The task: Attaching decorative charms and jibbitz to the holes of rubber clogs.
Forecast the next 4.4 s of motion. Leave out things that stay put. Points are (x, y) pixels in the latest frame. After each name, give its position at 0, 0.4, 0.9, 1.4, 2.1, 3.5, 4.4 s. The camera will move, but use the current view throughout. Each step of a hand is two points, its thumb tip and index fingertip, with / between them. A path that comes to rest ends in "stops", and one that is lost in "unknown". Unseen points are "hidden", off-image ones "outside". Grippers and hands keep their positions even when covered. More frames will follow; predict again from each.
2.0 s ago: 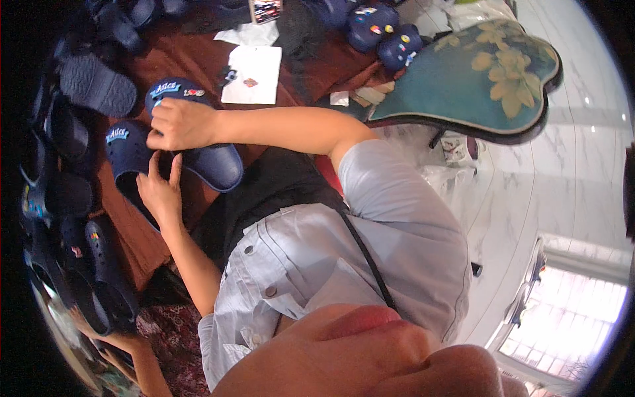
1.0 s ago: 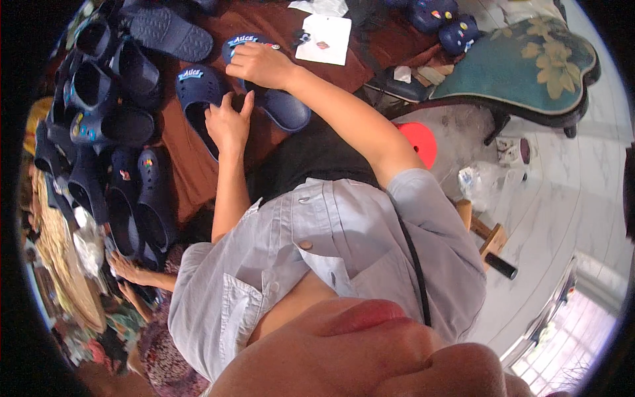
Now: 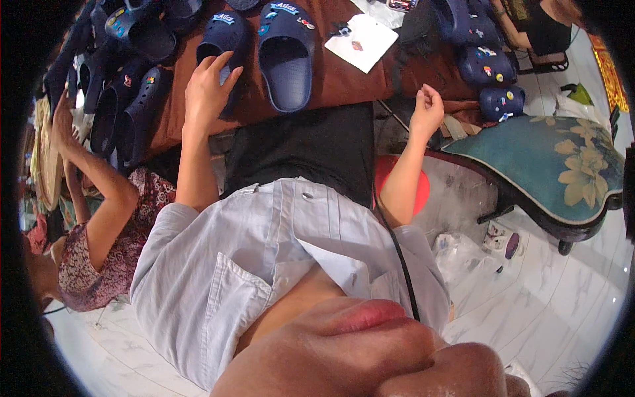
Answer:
small pink charm: (357, 46) (357, 46) (351, 39) (345, 34) (307, 33) (365, 48) (230, 57)
left hand: (239, 68)/(231, 51) (226, 64)/(222, 58) (237, 54)/(228, 65) (249, 58)/(234, 73) (249, 59)/(235, 72) (245, 63)/(230, 74) (230, 55)/(235, 56)
right hand: (421, 92)/(425, 86) (401, 75)/(401, 71) (358, 41)/(361, 33) (354, 41)/(358, 35) (312, 49)/(320, 38) (363, 54)/(367, 49) (238, 63)/(234, 52)

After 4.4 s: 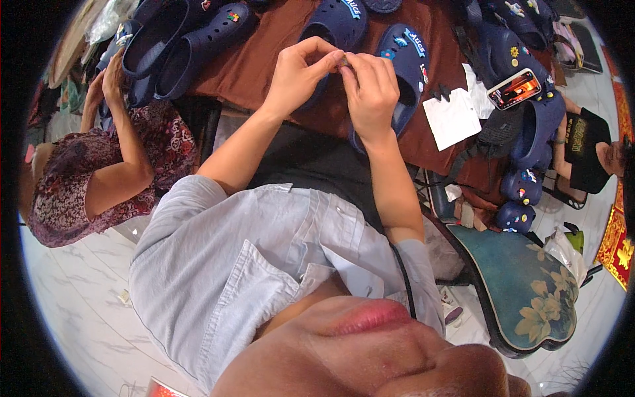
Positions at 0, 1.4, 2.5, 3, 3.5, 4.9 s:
navy clog with Alice logo: (330, 32) (329, 39) (328, 43) (319, 47) (319, 47) (321, 56)
small pink charm: (342, 59) (352, 37) (350, 31) stops
left hand: (341, 54)/(342, 55) (344, 56)/(341, 52) (340, 46)/(338, 44) (344, 84)/(348, 60) (300, 1)/outside (327, 13)/(339, 7)
right hand: (344, 68)/(349, 56) (356, 49)/(352, 40) (440, 93)/(449, 86) (401, 77)/(409, 75) (324, 70)/(344, 38) (326, 70)/(349, 42)

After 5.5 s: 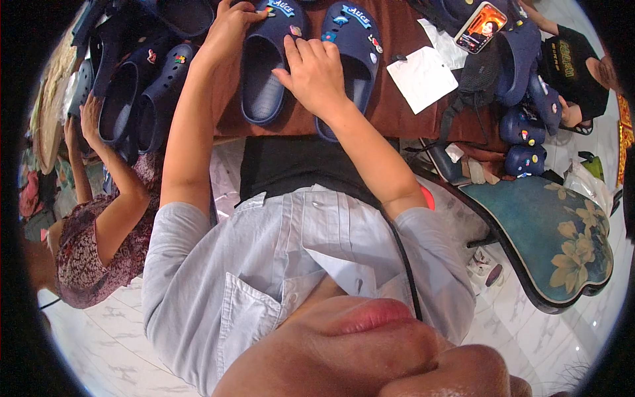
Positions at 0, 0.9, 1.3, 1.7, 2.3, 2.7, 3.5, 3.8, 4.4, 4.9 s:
thin red charm: hidden hidden hidden (367, 45) (221, 51) (215, 49) (238, 28) (235, 29) (244, 25) (253, 26)
left hand: (240, 27)/(262, 14) (244, 22)/(258, 12) (248, 19)/(260, 10) (322, 45)/(330, 24) (235, 50)/(232, 43) (231, 49)/(227, 45) (258, 30)/(257, 25) (252, 32)/(256, 24) (247, 38)/(252, 25) (249, 37)/(258, 25)
right hand: (277, 74)/(290, 40) (386, 59)/(389, 50) (390, 53)/(395, 46) (371, 46)/(376, 40) (284, 81)/(280, 58) (285, 84)/(285, 70) (290, 83)/(288, 69) (290, 84)/(288, 70) (285, 86)/(284, 74) (286, 85)/(289, 80)

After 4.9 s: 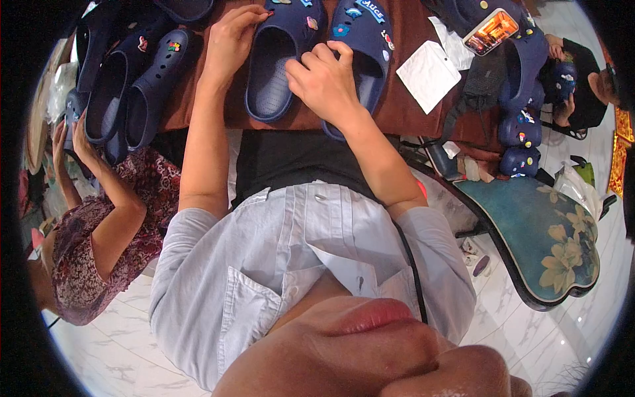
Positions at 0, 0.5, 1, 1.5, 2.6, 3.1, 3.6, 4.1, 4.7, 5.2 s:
navy clog with Alice logo: (281, 58) (281, 55) (281, 54) (284, 50) (284, 40) (279, 40) (274, 42) stops
thin red charm: (270, 13) (269, 13) (254, 22) stops
left hand: (254, 23)/(265, 11) (249, 28)/(262, 12) (242, 44)/(251, 26) (255, 57)/(267, 45) (302, 38)/(284, 50) (288, 41)/(278, 50) (289, 44)/(282, 52) (287, 44)/(277, 49) (287, 41)/(276, 45) (289, 37)/(275, 44)
right hand: (292, 76)/(295, 72) (290, 77)/(293, 71) (295, 77)/(296, 70) (407, 57)/(408, 50) (333, 28)/(336, 24) (293, 45)/(295, 37) (295, 40)/(291, 25) (289, 54)/(283, 31) (289, 54)/(281, 28) (348, 59)/(343, 43)

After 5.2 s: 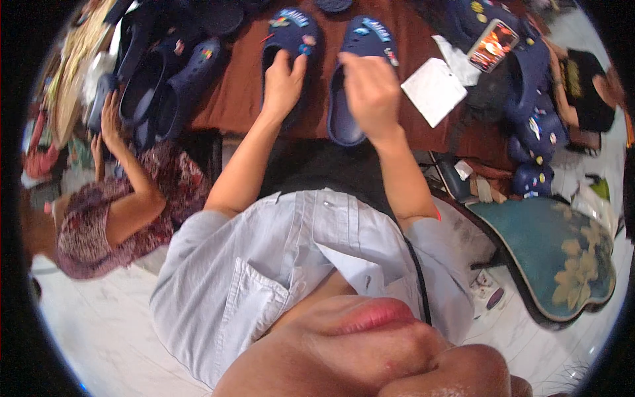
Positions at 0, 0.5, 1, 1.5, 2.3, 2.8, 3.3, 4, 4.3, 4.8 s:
navy clog with Alice logo: (288, 58) (289, 62) (309, 57) (305, 61) hidden hidden hidden hidden hidden hidden
small pink charm: (309, 40) (309, 40) (338, 42) (333, 49) hidden hidden hidden hidden hidden hidden
multicolored charm: (279, 22) (279, 22) (309, 17) (304, 20) hidden hidden hidden hidden hidden hidden
thin red charm: (267, 39) (267, 39) (298, 32) (289, 37) hidden hidden hidden hidden hidden hidden
blue flower charm: (304, 50) (304, 50) (330, 58) (324, 65) hidden hidden hidden hidden hidden hidden
left hand: (305, 56)/(293, 62) (311, 65)/(295, 67) (345, 81)/(321, 67) (325, 86)/(310, 80) unknown
right hand: (352, 73)/(346, 58) (410, 82)/(409, 75) (405, 82)/(404, 76) (403, 85)/(402, 77) (389, 93)/(389, 83) (387, 102)/(389, 90) (388, 97)/(388, 87) (385, 93)/(386, 84) (384, 92)/(385, 83) (410, 85)/(412, 74)

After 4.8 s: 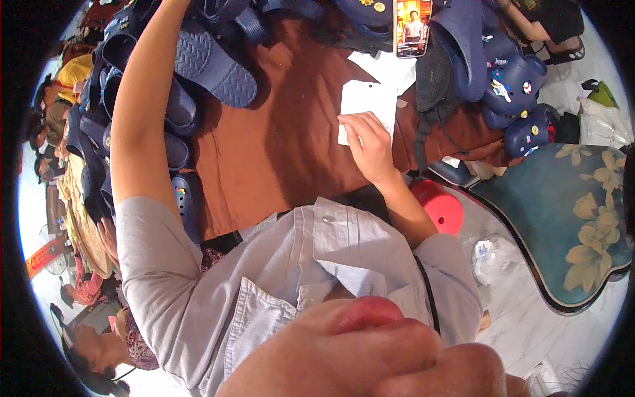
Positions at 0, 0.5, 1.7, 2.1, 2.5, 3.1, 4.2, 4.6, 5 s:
navy clog with cartoon charms: hidden (206, 122) (243, 228) (243, 228) (243, 228) (244, 197) (225, 194) (223, 197) (232, 184)
navy clog with Alice logo and white charm: (214, 68) (214, 68) (228, 98) (218, 141) (313, 112) (311, 133) (312, 139) (306, 142) (317, 131)
white cartoon character charm: hidden hidden hidden hidden (285, 65) (288, 104) (281, 105) (281, 102) (287, 69)
left hand: outside (222, 88)/(215, 82) (222, 71)/(173, 57) (181, 163)/(183, 153) (267, 126)/(258, 87) (270, 107)/(263, 90) (290, 128)/(250, 102) (289, 128)/(255, 100) (290, 129)/(282, 111)
right hand: (348, 129)/(343, 120) (335, 129)/(330, 121) (328, 155)/(332, 122) (285, 150)/(283, 115) (331, 147)/(341, 93) (342, 121)/(345, 108) (280, 117)/(265, 108) (283, 112)/(272, 101) (281, 77)/(279, 66)

